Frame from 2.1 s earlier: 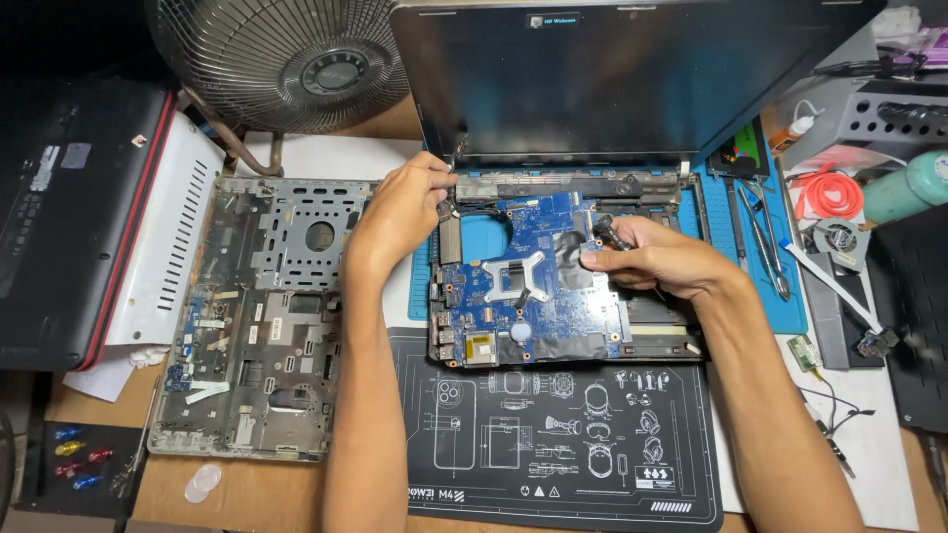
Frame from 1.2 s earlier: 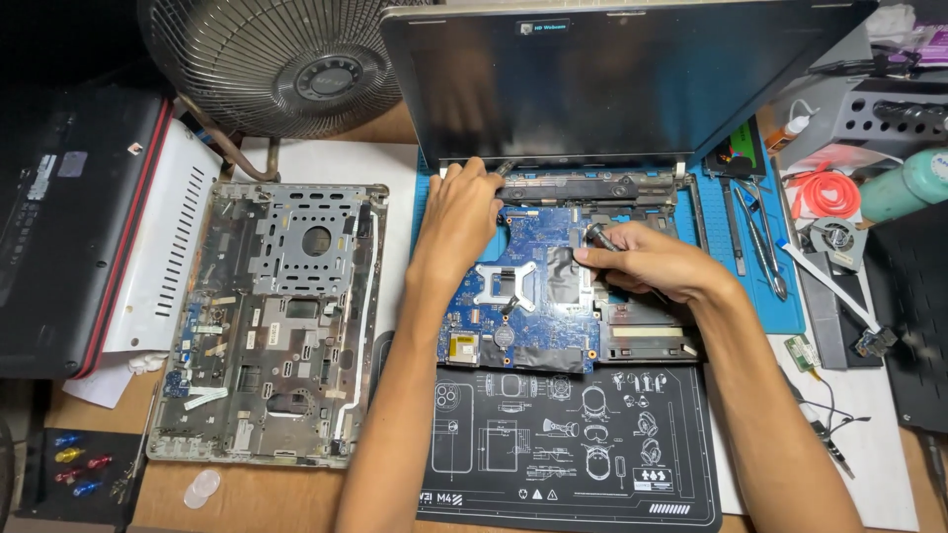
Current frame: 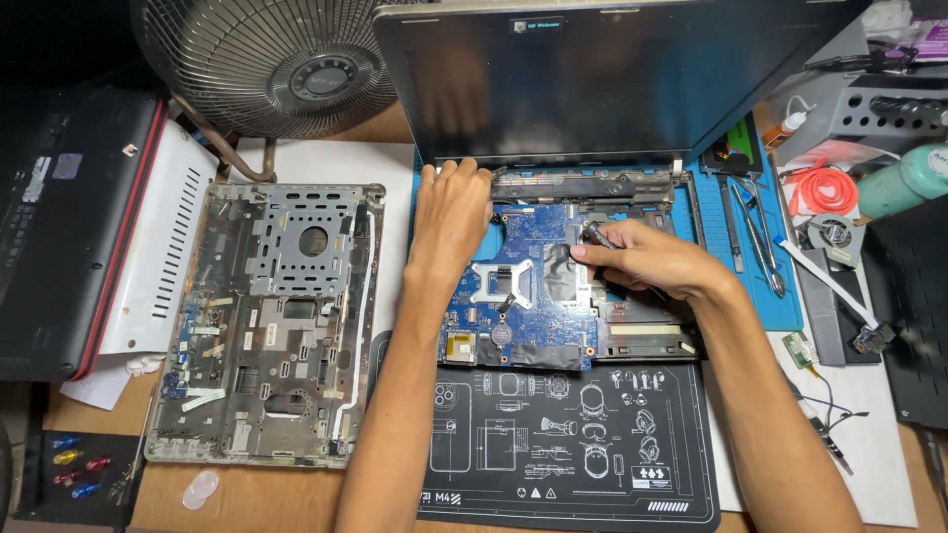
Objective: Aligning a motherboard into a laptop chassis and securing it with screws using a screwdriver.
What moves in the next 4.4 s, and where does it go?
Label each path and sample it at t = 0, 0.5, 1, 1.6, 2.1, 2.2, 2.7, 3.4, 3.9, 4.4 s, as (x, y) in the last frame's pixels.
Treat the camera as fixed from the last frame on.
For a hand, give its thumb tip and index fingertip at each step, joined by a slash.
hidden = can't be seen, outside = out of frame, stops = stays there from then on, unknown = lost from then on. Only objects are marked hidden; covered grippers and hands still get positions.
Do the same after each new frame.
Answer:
dark precision screwdriver with silver cap: (597, 237) (602, 230) (603, 228) (620, 215) (614, 219) (614, 220) (578, 202) (524, 189) (536, 189) (536, 189)
black laptop cable: hidden hidden (499, 188) (498, 195) (496, 196) (494, 195) (479, 201) (489, 202) (463, 191) (473, 211)
left hand: (484, 202)/(484, 191) (476, 198)/(475, 199) (477, 197)/(475, 204) (479, 194)/(477, 204) (476, 194)/(480, 198) (476, 197)/(480, 198) (455, 192)/(458, 197) (473, 214)/(474, 207) (457, 204)/(455, 195) (454, 212)/(465, 216)
right hand: (578, 256)/(588, 284) (582, 250)/(579, 258) (573, 244)/(578, 244) (586, 238)/(589, 234) (580, 238)/(583, 234) (577, 239)/(580, 233) (547, 221)/(545, 209) (519, 206)/(518, 189) (522, 209)/(527, 194) (527, 210)/(528, 194)

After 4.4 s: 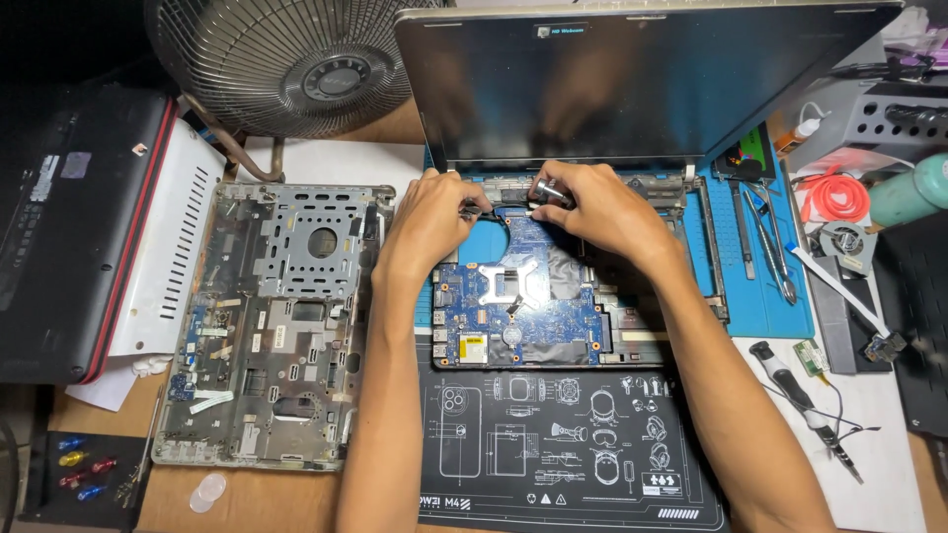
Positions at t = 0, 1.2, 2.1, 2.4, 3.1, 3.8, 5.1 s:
dark precision screwdriver with silver cap: (552, 194) (511, 205) (493, 208) (532, 191) (548, 192) (554, 198) (573, 217)
black laptop cable: (486, 215) (487, 214) (479, 210) (495, 211) (511, 208) (517, 210) (513, 216)
left hand: (467, 216)/(478, 220) (471, 215)/(485, 215) (470, 216)/(484, 218) (478, 216)/(487, 218) (498, 213)/(508, 205) (515, 231)/(520, 206) (516, 232)/(522, 210)
right hand: (542, 215)/(543, 199) (509, 228)/(516, 204) (500, 224)/(505, 208) (524, 209)/(530, 194) (542, 212)/(542, 214) (554, 208)/(552, 212) (563, 233)/(549, 217)

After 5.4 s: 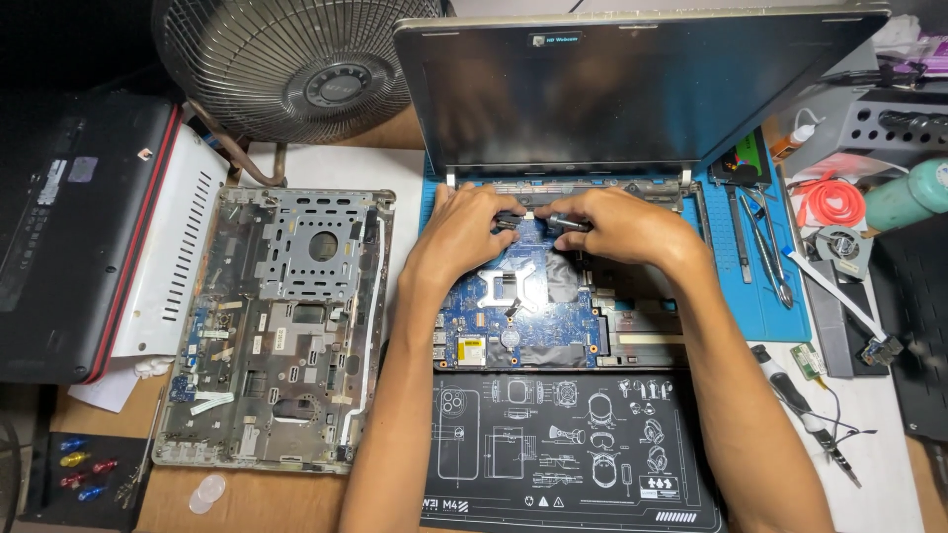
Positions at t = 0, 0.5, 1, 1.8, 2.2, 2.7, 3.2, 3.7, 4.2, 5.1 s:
dark precision screwdriver with silver cap: (569, 224) (564, 222) (561, 212) (558, 212) (562, 217) (547, 227) (548, 210) (545, 200) stops
right hand: (555, 236)/(545, 224) (553, 236)/(546, 229) (542, 235)/(544, 232) (551, 228)/(549, 224) (549, 232)/(548, 230) (548, 239)/(545, 233) (548, 225)/(539, 215) (543, 218)/(543, 218) stops

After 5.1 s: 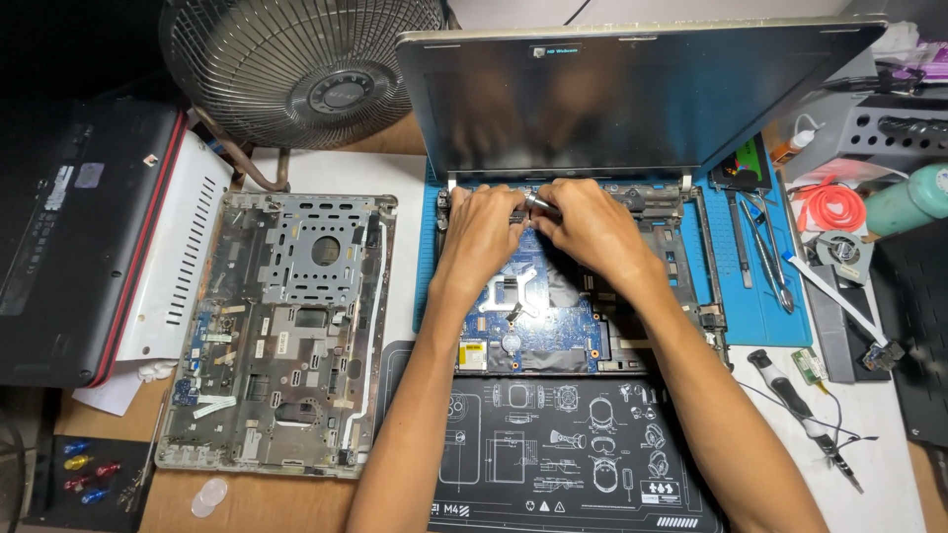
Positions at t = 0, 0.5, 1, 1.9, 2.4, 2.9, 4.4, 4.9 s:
black laptop cable: (520, 216) (511, 218) (505, 215) (494, 206) (496, 202) (500, 203) (474, 217) (476, 216)
left hand: (515, 227)/(523, 224) (511, 230)/(517, 222) (512, 226)/(507, 215) (484, 221)/(486, 205) (482, 209)/(487, 208) (491, 207)/(497, 207) (439, 228)/(442, 218) (445, 218)/(445, 216)
right hand: (540, 223)/(548, 222) (523, 231)/(527, 213) (507, 224)/(506, 203) (508, 213)/(499, 198) (513, 218)/(497, 193) (513, 222)/(495, 196) (505, 219)/(490, 197) (508, 216)/(494, 192)

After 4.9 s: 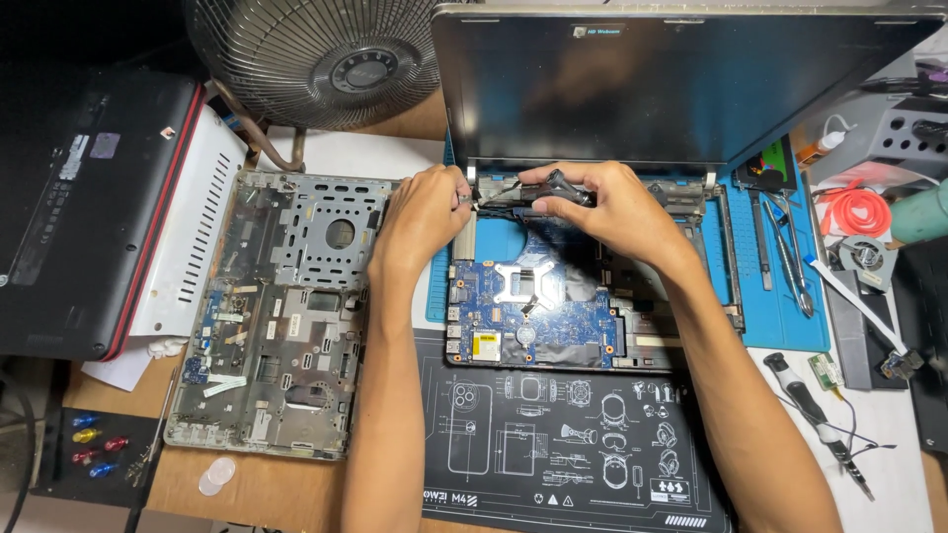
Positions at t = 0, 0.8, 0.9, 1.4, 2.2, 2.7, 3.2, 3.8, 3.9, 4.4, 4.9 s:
left hand: (463, 207)/(463, 205) (470, 207)/(461, 206) (467, 209)/(459, 210) (463, 208)/(464, 204) (460, 197)/(467, 207) (461, 197)/(467, 206) (458, 196)/(466, 206) (457, 199)/(466, 205) (457, 199)/(465, 204) (497, 210)/(506, 198) (479, 189)/(491, 199)
right hand: (532, 207)/(519, 182) (533, 207)/(521, 182) (534, 206)/(521, 182) (532, 212)/(518, 185) (537, 212)/(521, 186) (535, 214)/(522, 187) (535, 217)/(523, 189) (536, 216)/(522, 189) (538, 215)/(524, 188) (527, 210)/(512, 181) (537, 180)/(536, 202)

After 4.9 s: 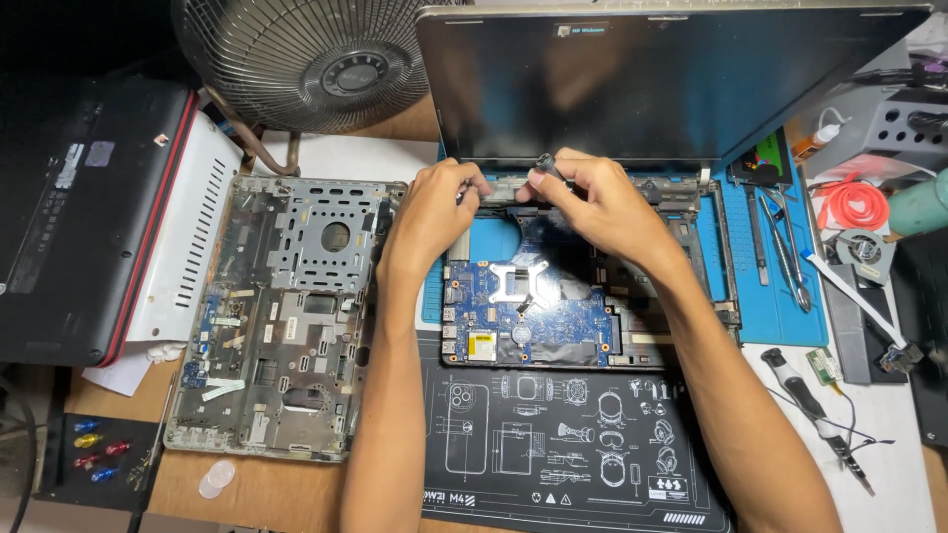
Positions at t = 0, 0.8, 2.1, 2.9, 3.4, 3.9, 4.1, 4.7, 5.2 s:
dark precision screwdriver with silver cap: (558, 175) (536, 176) (527, 183) (562, 143) (556, 182) (549, 180) (549, 181) (561, 176) (556, 193)
left hand: (472, 189)/(484, 199) (454, 196)/(468, 217) (462, 215)/(466, 217) (462, 202)/(469, 212) (464, 204)/(467, 213) (481, 210)/(483, 206) (488, 207)/(486, 209) (496, 202)/(495, 200) (499, 206)/(499, 212)
right hand: (528, 179)/(528, 200) (501, 184)/(497, 175) (498, 193)/(490, 185) (544, 149)/(529, 168) (529, 192)/(532, 190) (521, 196)/(519, 183) (524, 198)/(520, 184) (536, 191)/(533, 184) (542, 210)/(537, 209)

